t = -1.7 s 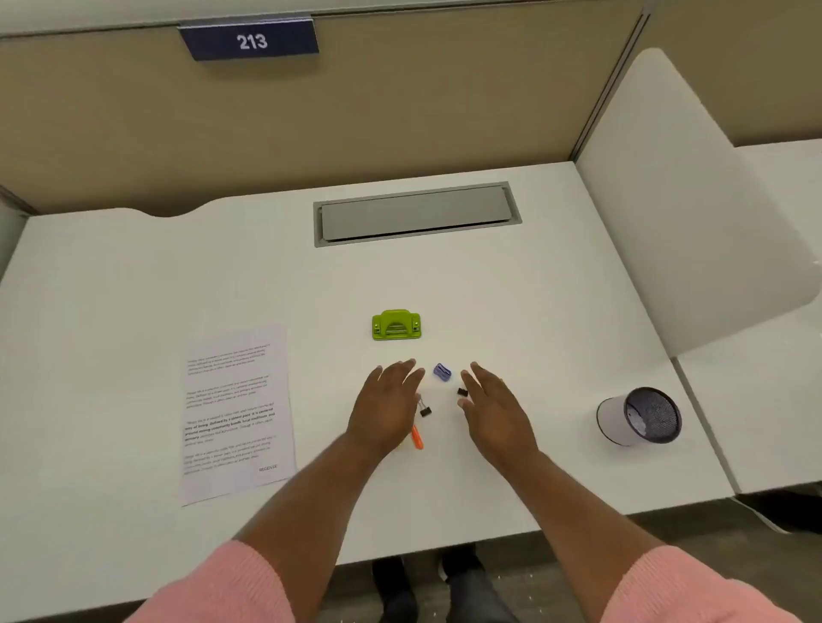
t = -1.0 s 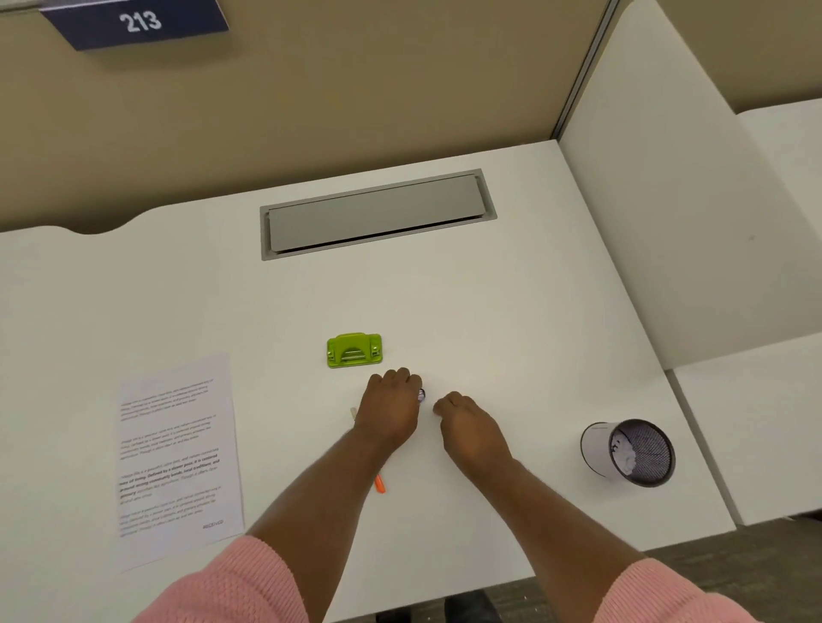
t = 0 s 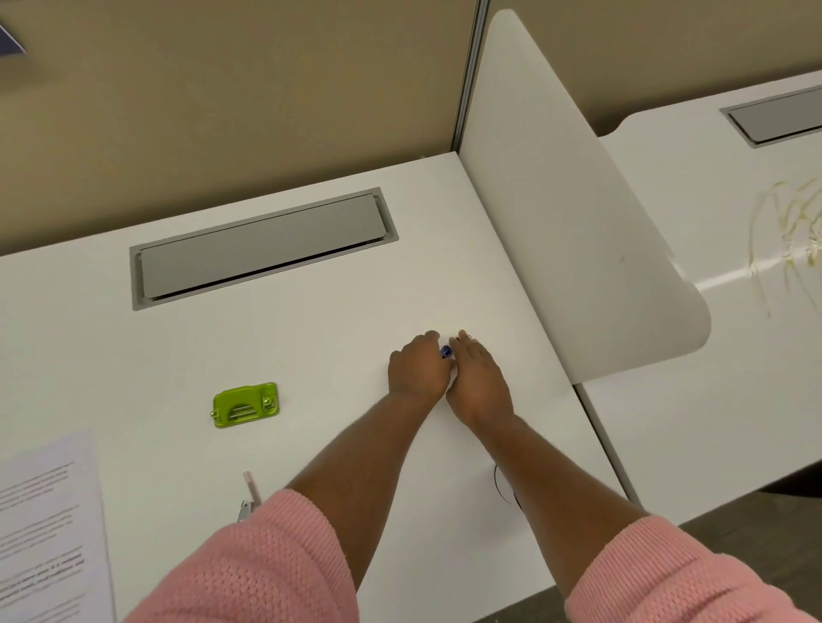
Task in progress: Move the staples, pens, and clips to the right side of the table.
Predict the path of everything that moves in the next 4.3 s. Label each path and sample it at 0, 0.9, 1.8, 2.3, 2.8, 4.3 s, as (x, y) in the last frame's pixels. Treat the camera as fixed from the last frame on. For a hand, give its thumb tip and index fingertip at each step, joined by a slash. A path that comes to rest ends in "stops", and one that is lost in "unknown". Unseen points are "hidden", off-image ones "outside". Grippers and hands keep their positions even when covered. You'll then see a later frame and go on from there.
black binder clip: hidden hidden hidden (313, 469) (413, 389) hidden
silver and yellow stapler: (245, 510) hidden (244, 515) (271, 465) (371, 380) (456, 342)
left hand: (446, 357)/(433, 345) (312, 494)/(277, 434) (240, 536)/(218, 543) (264, 487)/(246, 494) (368, 388)/(351, 396) (429, 388)/(392, 343)
right hand: (456, 371)/(452, 342) (324, 487)/(355, 423) (285, 523)/(284, 499) (320, 483)/(318, 453) (422, 398)/(421, 378) (443, 388)/(473, 349)

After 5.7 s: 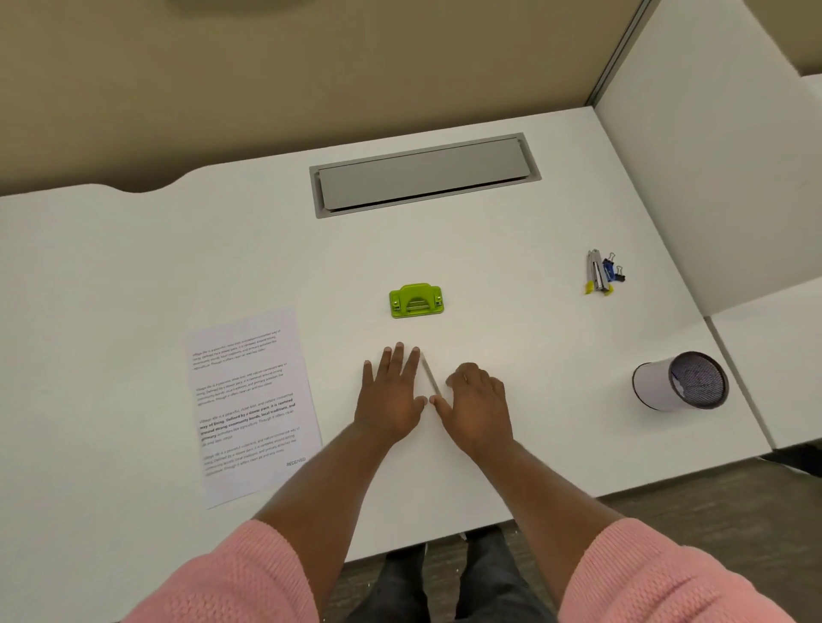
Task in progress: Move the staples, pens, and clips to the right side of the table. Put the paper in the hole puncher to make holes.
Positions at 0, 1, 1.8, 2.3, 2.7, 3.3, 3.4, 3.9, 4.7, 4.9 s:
orange pen: (434, 384) (530, 313) (577, 280) (587, 281) stops
left hand: (424, 394)/(413, 347) (495, 294)/(498, 299) (577, 280)/(576, 265) (579, 285)/(572, 249) (535, 316)/(513, 269) (421, 382)/(382, 331) (400, 391)/(358, 342) (310, 432)/(248, 397) (222, 429)/(189, 440) (210, 427)/(192, 438)
right hand: (437, 397)/(451, 386) (553, 332)/(551, 327) (592, 301)/(594, 296) (584, 296)/(601, 280) (543, 321)/(577, 283) (425, 380)/(456, 318) (403, 389)/(432, 326) (311, 431)/(331, 360) (290, 456)/(287, 394) (290, 457)/(287, 394)

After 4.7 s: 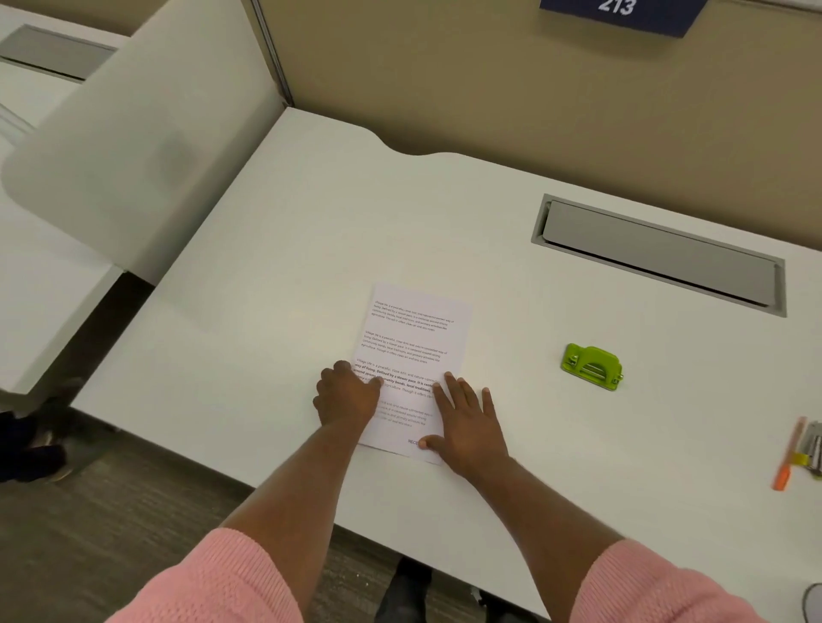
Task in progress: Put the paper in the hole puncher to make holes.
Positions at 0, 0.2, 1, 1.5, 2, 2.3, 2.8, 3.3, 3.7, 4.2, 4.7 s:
printed paper sheets: (406, 370) (408, 366) (444, 420) (499, 448) (552, 452) (566, 443) (566, 438) (565, 430) (571, 427) (576, 424) (578, 419)
left hand: (377, 377)/(345, 370) (369, 370)/(347, 369) (416, 388)/(414, 390) (485, 397)/(487, 396) (538, 379)/(546, 381) (532, 362)/(545, 368) (533, 356)/(539, 360) (534, 350)/(541, 353) (545, 351)/(551, 335) (563, 363)/(584, 338) (570, 364)/(585, 339)
right hand: (420, 436)/(440, 381) (419, 437)/(439, 381) (490, 403)/(513, 371) (581, 419)/(611, 378) (653, 433)/(644, 409) (671, 431)/(655, 408) (667, 415)/(671, 407) (665, 409)/(670, 401) (664, 405)/(667, 396) (667, 400)/(671, 392) (669, 396)/(672, 388)

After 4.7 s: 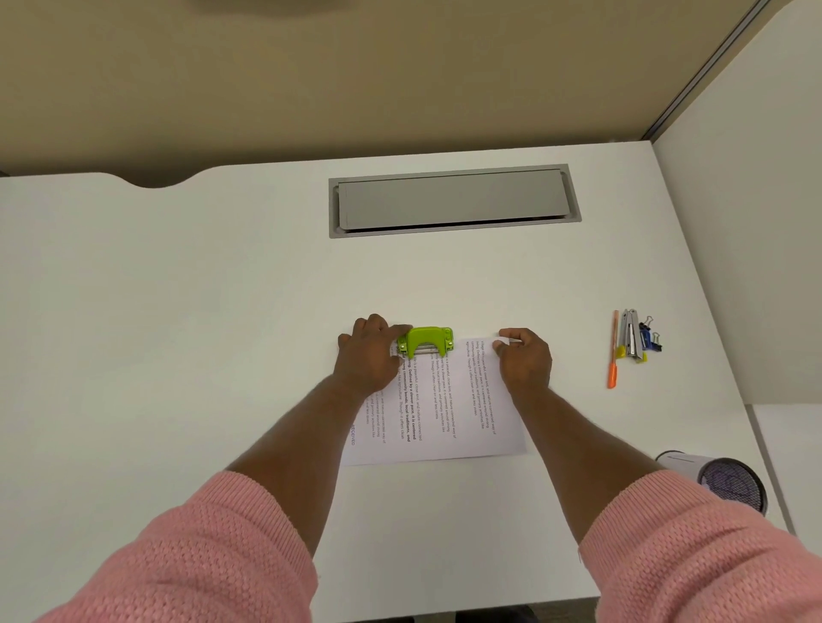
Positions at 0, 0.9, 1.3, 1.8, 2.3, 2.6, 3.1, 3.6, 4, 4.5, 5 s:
printed paper sheets: (433, 399) (424, 403) (424, 403) (424, 403) (424, 403) (435, 397) (429, 408) (432, 433) (435, 446) (424, 423) (419, 428)
left hand: (398, 356)/(406, 323) (376, 341)/(354, 307) (376, 341)/(355, 307) (376, 340)/(356, 306) (379, 338)/(358, 306) (405, 364)/(389, 334) (407, 364)/(392, 349) (400, 382)/(393, 379) (392, 394)/(401, 395) (367, 396)/(375, 398) (356, 408)/(361, 409)
right hand: (499, 345)/(499, 335) (407, 283)/(417, 265) (405, 284)/(414, 269) (406, 284)/(413, 265) (439, 292)/(440, 276) (465, 359)/(462, 335) (449, 366)/(457, 351) (453, 381)/(461, 368) (463, 389)/(469, 373) (506, 404)/(529, 378) (495, 405)/(526, 388)

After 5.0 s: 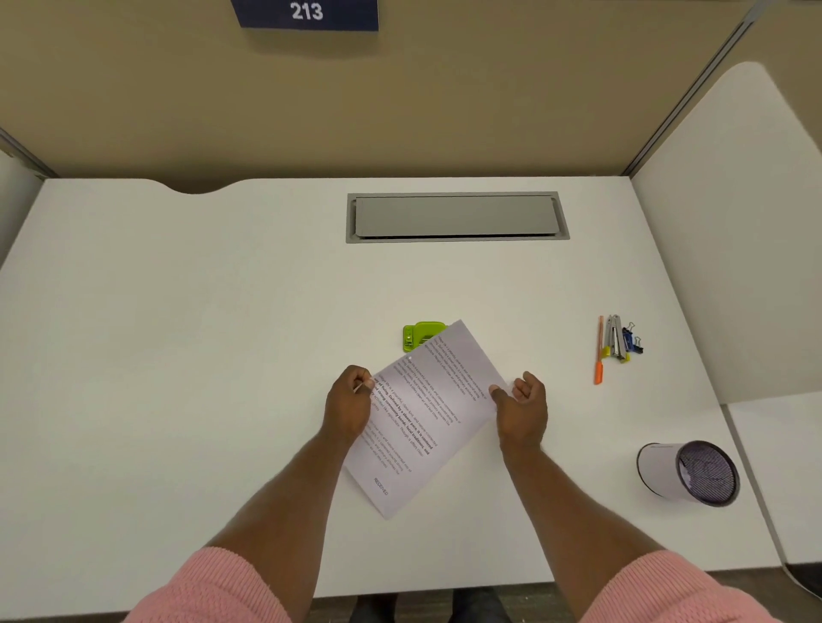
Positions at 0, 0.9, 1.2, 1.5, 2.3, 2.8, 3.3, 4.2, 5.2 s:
printed paper sheets: (421, 415) (422, 362) (433, 366) (428, 397) (445, 371) (427, 352) (344, 367) (270, 398) (265, 398)
left hand: (365, 387)/(370, 389) (366, 371)/(375, 365) (367, 384)/(378, 371) (369, 405)/(381, 388) (382, 393)/(394, 383) (357, 383)/(366, 374) (275, 377)/(277, 359) (202, 393)/(208, 376) (353, 421)/(353, 394)
right hand: (492, 390)/(520, 378) (473, 360)/(472, 347) (494, 367)/(490, 352) (497, 395)/(486, 384) (501, 384)/(491, 371) (486, 369)/(468, 362) (399, 360)/(388, 336) (314, 382)/(325, 363) (414, 417)/(400, 393)

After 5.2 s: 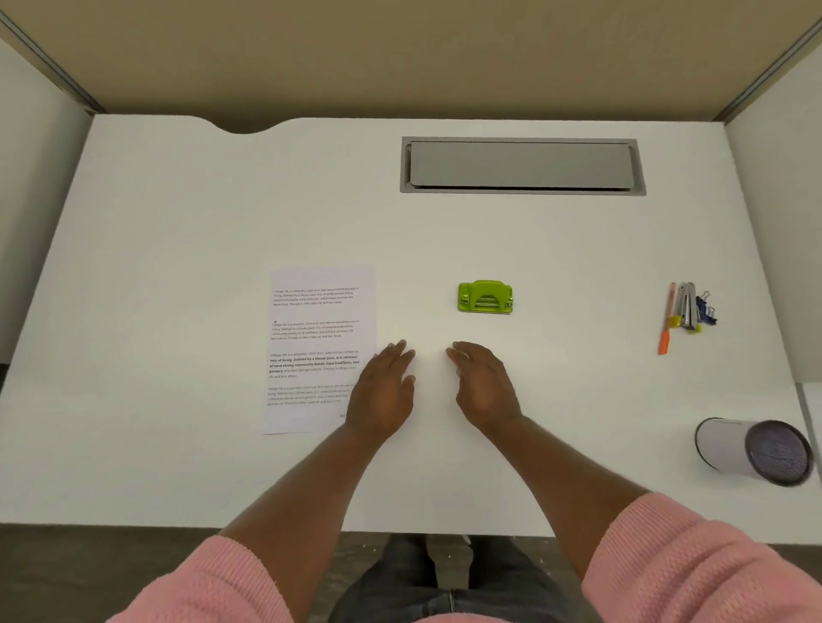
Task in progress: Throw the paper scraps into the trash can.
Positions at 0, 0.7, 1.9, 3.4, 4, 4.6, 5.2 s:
tiny paper scraps: (489, 382) (489, 382) hidden (516, 413) (735, 416) (783, 449) hidden
left hand: (409, 376)/(408, 350) (465, 403)/(459, 378) (449, 425)/(458, 399) (510, 415)/(508, 423) (741, 429)/(734, 433) (791, 445)/(791, 444) (773, 445)/(772, 417)
right hand: (469, 375)/(454, 351) (532, 405)/(524, 377) (519, 434)/(499, 398) (526, 421)/(524, 418) (758, 435)/(766, 430) (820, 471)/(817, 465) (791, 452)/(791, 432)

